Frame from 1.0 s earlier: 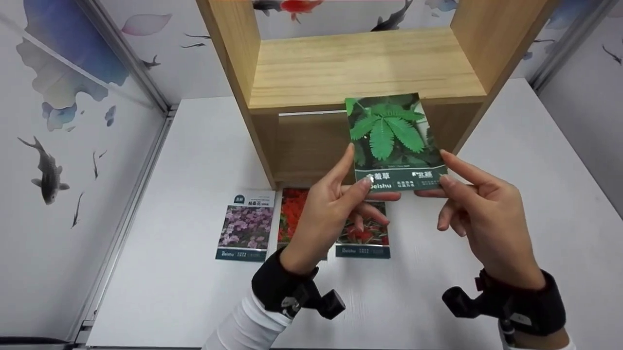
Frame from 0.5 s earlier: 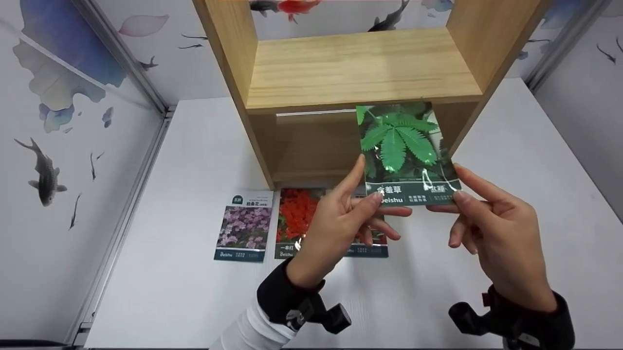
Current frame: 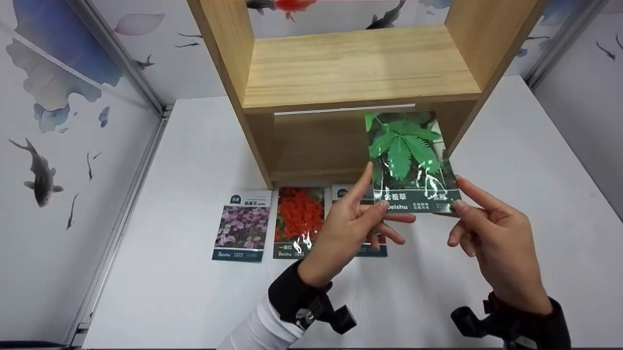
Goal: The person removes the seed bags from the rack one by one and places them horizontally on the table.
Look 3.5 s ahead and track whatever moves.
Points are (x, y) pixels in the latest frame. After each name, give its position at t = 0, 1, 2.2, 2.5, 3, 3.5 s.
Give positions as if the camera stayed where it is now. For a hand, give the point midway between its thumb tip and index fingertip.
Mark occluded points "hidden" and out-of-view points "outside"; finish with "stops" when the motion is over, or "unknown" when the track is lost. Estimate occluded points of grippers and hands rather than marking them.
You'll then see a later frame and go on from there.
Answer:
green-leaf mimosa seed bag: (411, 162) (411, 188) (412, 210) (413, 215) stops
left hand: (384, 183) (391, 208) (396, 225) (399, 231) stops
right hand: (461, 194) (450, 215) (446, 233) (447, 239) stops

